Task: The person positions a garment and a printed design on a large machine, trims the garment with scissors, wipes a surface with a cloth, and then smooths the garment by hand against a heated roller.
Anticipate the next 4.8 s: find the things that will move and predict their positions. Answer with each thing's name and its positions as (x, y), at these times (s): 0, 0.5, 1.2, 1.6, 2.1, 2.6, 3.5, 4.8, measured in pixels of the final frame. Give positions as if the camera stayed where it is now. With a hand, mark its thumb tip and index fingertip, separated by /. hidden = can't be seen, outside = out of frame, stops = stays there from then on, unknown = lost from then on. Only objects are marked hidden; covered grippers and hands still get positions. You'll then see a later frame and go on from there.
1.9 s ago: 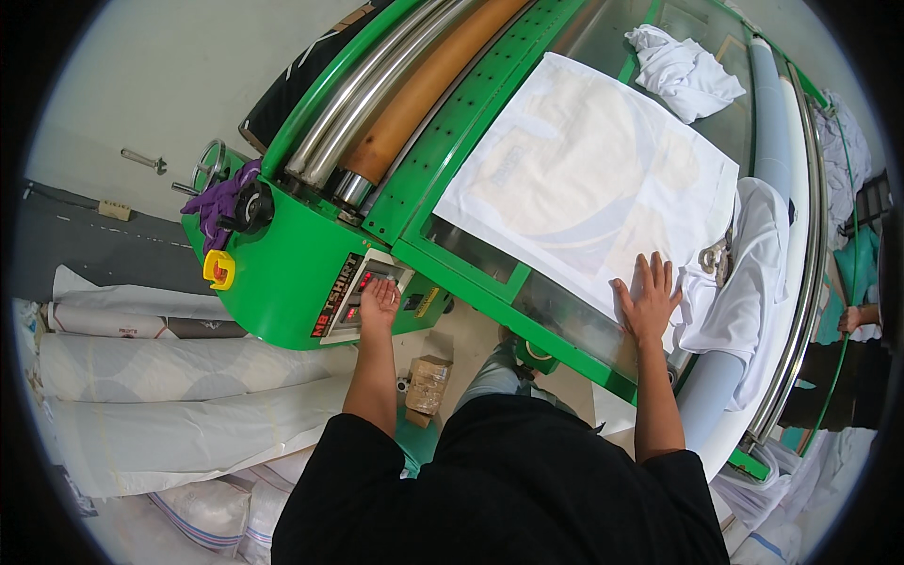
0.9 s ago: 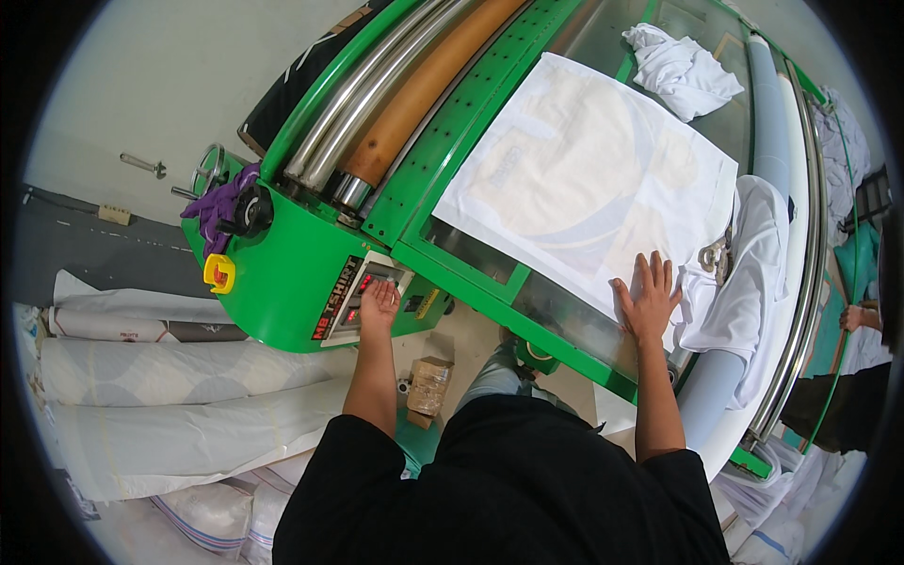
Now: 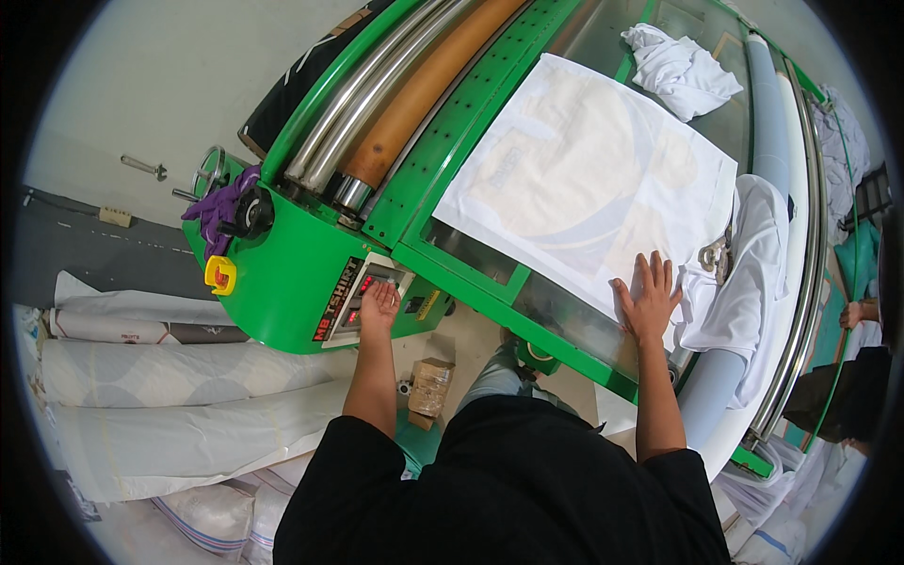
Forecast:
purple cloth: (219, 205) (219, 205) (219, 205) (219, 205) (219, 205) (219, 205) (214, 201) (451, 160)
left hand: (374, 281)/(380, 282) (374, 281)/(381, 282) (374, 281)/(381, 282) (374, 282)/(382, 282) (374, 282)/(382, 282) (394, 301)/(397, 305) (207, 203)/(203, 197) (253, 324)/(243, 326)

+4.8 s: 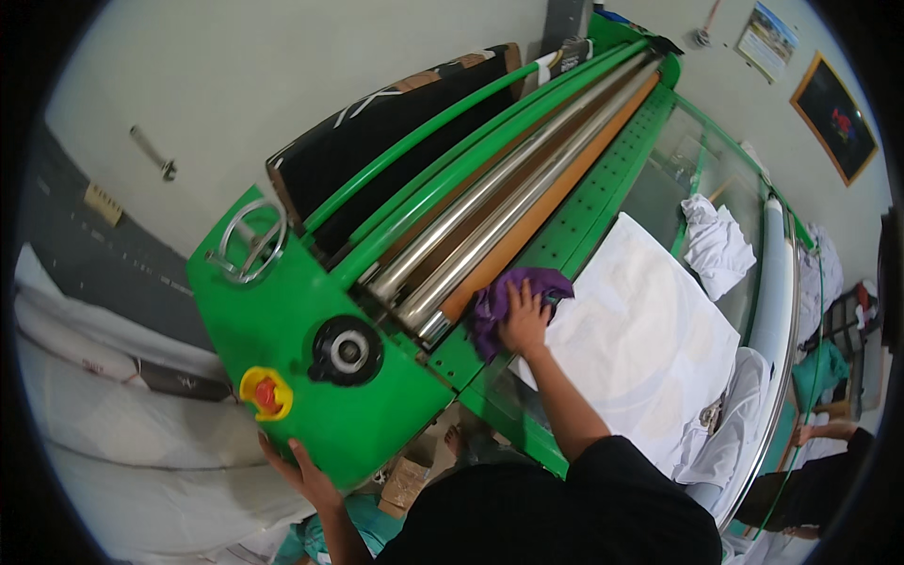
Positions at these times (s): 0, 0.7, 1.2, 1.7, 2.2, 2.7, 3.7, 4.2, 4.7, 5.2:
purple cloth: (511, 299) (587, 203) (616, 176) (576, 221) (610, 178) (468, 343) (581, 211) (623, 163) (577, 217) (471, 345)
left hand: (285, 443)/(262, 433) (257, 471)/(236, 472) (256, 441)/(240, 445) (262, 442)/(250, 445) (258, 440)/(250, 442) (274, 478)/(249, 477) (253, 463)/(247, 459) (248, 434)/(239, 433) (269, 467)/(260, 461) (297, 434)/(268, 427)
right hand: (500, 323)/(512, 282) (579, 193)/(587, 180) (608, 168)/(614, 158) (581, 210)/(586, 193) (599, 172)/(607, 161) (465, 360)/(463, 330) (583, 207)/(591, 192) (616, 154)/(623, 144) (567, 225)/(576, 202) (473, 351)/(484, 344)

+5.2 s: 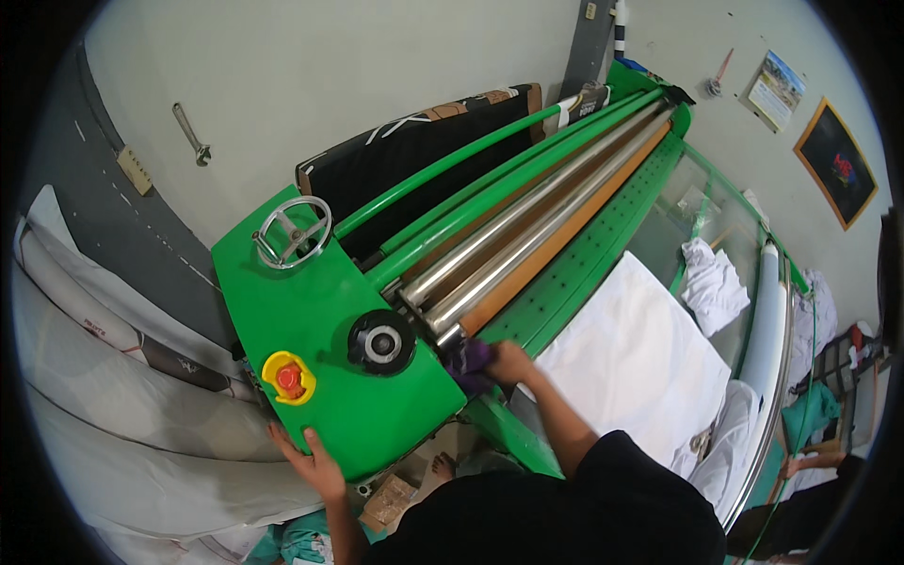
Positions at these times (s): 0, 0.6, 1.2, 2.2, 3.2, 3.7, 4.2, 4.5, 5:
purple cloth: (473, 364) (271, 291) (304, 302) stops
flat white garment with printed design: (633, 360) (633, 360) (617, 375) (592, 340) (583, 340) (575, 337) hidden hidden hidden
left hand: (303, 432)/(273, 424) (299, 424)/(268, 412) (267, 441)/(275, 421) (274, 442)/(266, 428) (254, 445)/(234, 437) (269, 458)/(249, 452) (273, 458)/(251, 451) stops
right hand: (477, 368)/(487, 363) (309, 309)/(302, 271) (600, 382)/(624, 361) (570, 344)/(600, 329) (598, 348)/(626, 332) (598, 348)/(627, 332) unknown

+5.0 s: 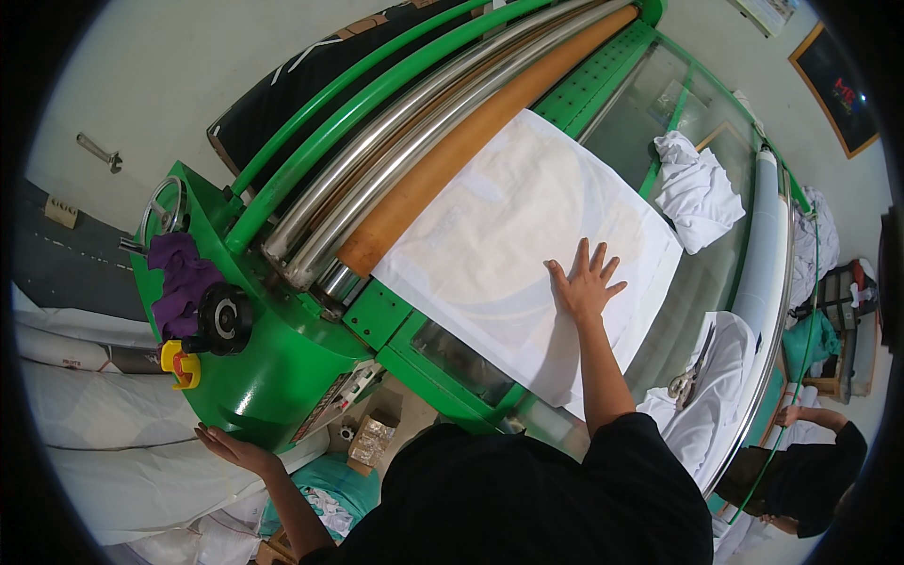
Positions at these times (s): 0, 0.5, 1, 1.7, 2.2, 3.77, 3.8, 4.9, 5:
left hand: (208, 431)/(196, 426) (207, 432)/(196, 425) (208, 438)/(196, 429) (451, 240)/(449, 224) (472, 267)/(454, 231) (498, 237)/(485, 201) (501, 241)/(488, 205) (470, 230)/(457, 204) (469, 239)/(456, 209)

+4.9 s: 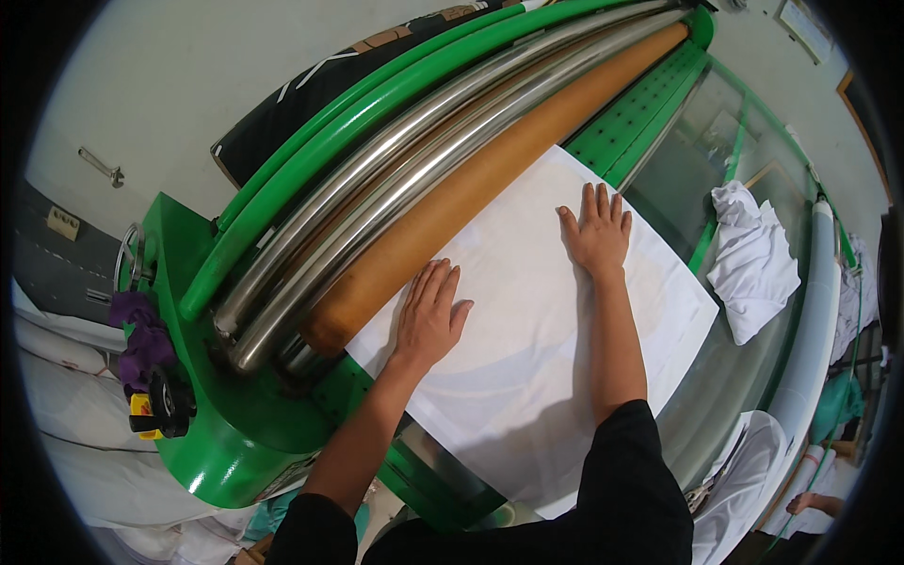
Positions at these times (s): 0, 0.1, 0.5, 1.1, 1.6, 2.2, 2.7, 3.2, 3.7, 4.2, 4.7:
left hand: (469, 304)/(457, 270) (469, 314)/(455, 274) (470, 325)/(442, 278) (460, 336)/(429, 291) (464, 354)/(433, 309) (459, 353)/(424, 307) (457, 337)/(429, 296) (461, 314)/(445, 272) (469, 326)/(446, 282) (469, 332)/(438, 286) (456, 338)/(423, 296)

